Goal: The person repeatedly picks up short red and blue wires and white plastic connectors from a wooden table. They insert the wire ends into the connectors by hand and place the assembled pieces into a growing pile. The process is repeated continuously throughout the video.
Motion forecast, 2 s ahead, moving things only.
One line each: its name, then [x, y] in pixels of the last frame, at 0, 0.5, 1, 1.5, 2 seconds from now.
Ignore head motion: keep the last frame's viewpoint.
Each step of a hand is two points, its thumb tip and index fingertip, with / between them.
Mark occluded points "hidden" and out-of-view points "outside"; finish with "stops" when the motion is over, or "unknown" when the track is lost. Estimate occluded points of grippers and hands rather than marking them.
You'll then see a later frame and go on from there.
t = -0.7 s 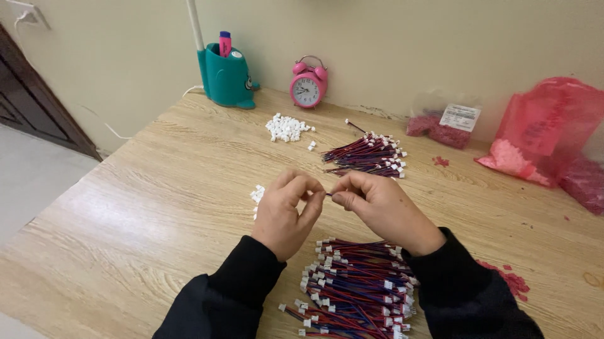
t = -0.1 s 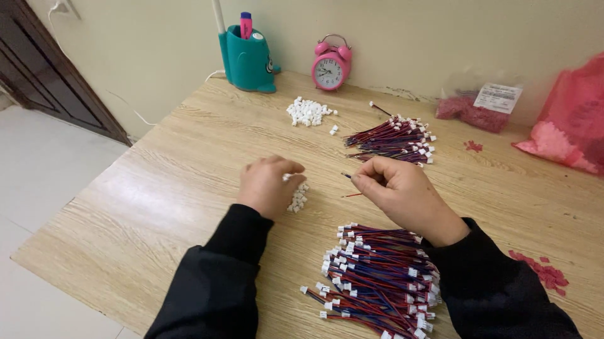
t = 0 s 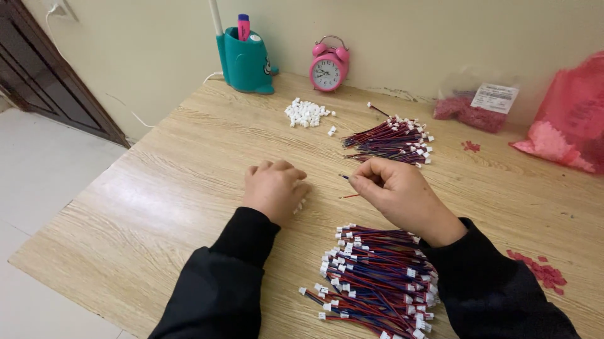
left hand: [305, 189]/[303, 178] [310, 185]/[312, 177] [328, 184]/[325, 174] [334, 177]/[340, 169] [335, 179]/[342, 172]

